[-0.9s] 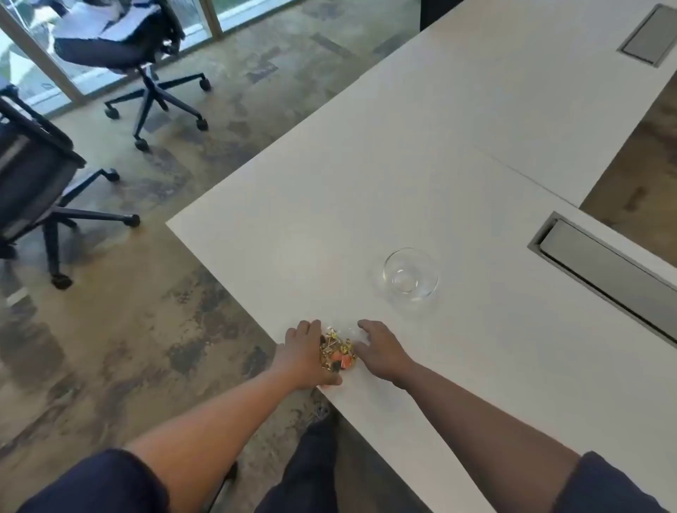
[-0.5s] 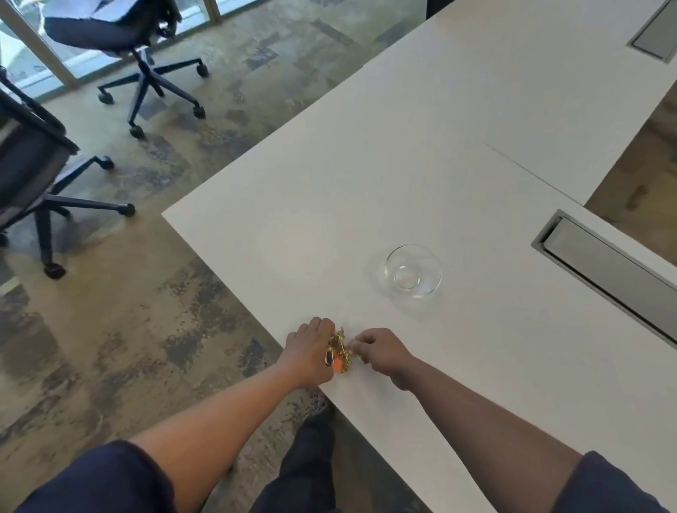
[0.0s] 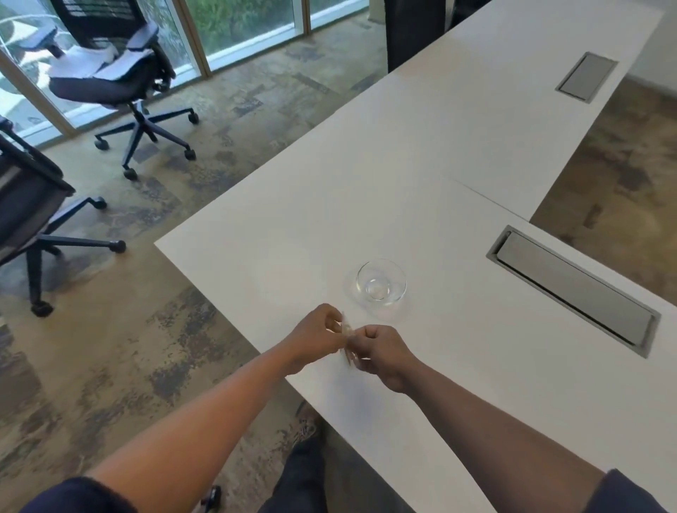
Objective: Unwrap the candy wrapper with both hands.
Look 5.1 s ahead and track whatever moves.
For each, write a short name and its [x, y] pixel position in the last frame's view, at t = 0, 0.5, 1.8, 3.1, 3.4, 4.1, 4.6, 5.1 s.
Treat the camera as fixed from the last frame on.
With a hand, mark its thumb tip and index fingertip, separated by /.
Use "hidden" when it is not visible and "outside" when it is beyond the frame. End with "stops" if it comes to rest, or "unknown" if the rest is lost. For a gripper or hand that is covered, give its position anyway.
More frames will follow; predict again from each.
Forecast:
clear plastic candy bag: [347, 342] [382, 356] [393, 357] [394, 352] [392, 346] [400, 354] [404, 350] [416, 331]
orange and gold candies: [348, 349] hidden hidden hidden [395, 334] [397, 347] [402, 343] [407, 326]
left hand: [347, 341]/[343, 321] [384, 357]/[385, 344] [388, 342]/[393, 346] [388, 343]/[389, 331] [377, 329]/[388, 327] [382, 340]/[393, 336] [382, 334]/[400, 337] [399, 327]/[407, 325]
right hand: [343, 340]/[352, 349] [385, 337]/[387, 348] [404, 333]/[400, 352] [404, 340]/[399, 356] [408, 347]/[405, 361] [418, 351]/[416, 359] [420, 347]/[417, 351] [445, 315]/[426, 334]

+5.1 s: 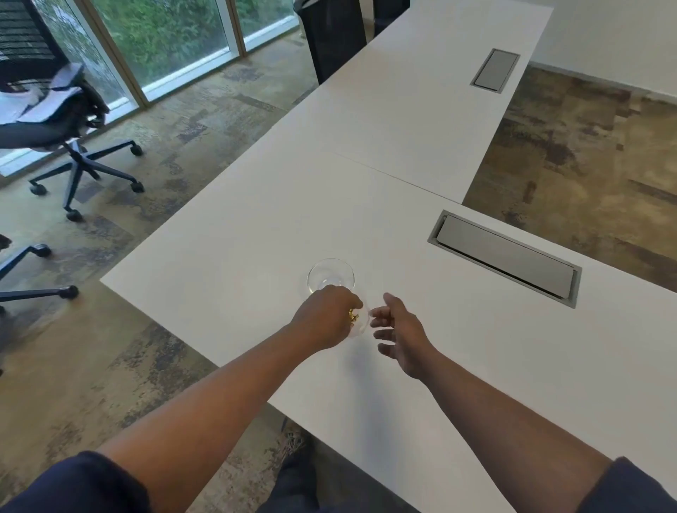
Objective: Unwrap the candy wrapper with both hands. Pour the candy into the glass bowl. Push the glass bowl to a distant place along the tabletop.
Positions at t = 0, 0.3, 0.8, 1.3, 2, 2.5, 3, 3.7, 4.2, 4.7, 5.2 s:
clear plastic candy bag: [358, 317] [378, 300] [371, 291] [361, 273] [326, 264] [347, 262] [312, 318] [306, 336] [312, 336] stops
orange and gold candies: [353, 315] [379, 303] [375, 296] [369, 281] [328, 280] [326, 280] [326, 280] [326, 280] [326, 280] [327, 280] [358, 271]
small glass bowl: [331, 277] [331, 277] [331, 277] [331, 277] [331, 277] [331, 277] [331, 277] [331, 277] [331, 277] [331, 281] [361, 270]
left hand: [341, 317]/[350, 313] [361, 288]/[379, 281] [342, 274]/[357, 274] [315, 290]/[312, 280] [318, 287]/[321, 279] [312, 266]/[312, 264] [296, 307]/[299, 309] [287, 312]/[282, 311] [300, 268]/[305, 262] [310, 267]/[323, 260] [339, 250]/[355, 243]
right hand: [383, 298]/[370, 319] [392, 287]/[361, 297] [387, 280]/[367, 282] [380, 268]/[370, 270] [337, 244]/[337, 253] [377, 259]/[368, 261] [330, 303]/[332, 318] [330, 329]/[335, 331] [355, 273]/[348, 269] [351, 266]/[343, 260] [386, 256]/[375, 248]

